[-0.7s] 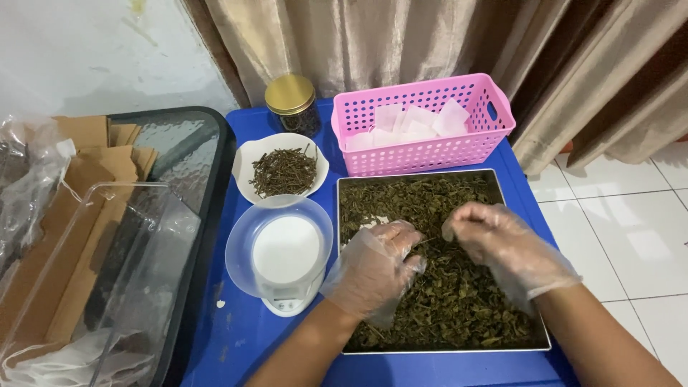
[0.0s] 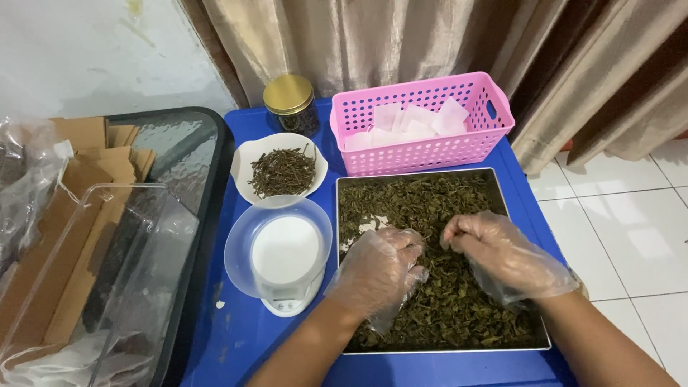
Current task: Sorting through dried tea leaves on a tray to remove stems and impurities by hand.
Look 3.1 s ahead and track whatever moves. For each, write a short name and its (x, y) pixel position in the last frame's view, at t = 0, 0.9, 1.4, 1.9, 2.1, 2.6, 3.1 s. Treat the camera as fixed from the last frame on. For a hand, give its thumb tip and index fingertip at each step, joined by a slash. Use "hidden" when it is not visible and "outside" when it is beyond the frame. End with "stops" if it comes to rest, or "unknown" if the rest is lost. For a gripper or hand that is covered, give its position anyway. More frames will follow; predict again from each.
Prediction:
left hand: (429, 265)/(422, 251) (424, 245)/(420, 233) (427, 244)/(425, 245) (429, 255)/(432, 250) (422, 257)/(432, 242) (418, 253)/(423, 237) (436, 292)/(441, 258)
right hand: (457, 243)/(448, 255) (437, 245)/(435, 249) (435, 253)/(429, 257) (439, 253)/(428, 249) (438, 250)/(428, 248) (448, 235)/(435, 240) (468, 214)/(460, 222)

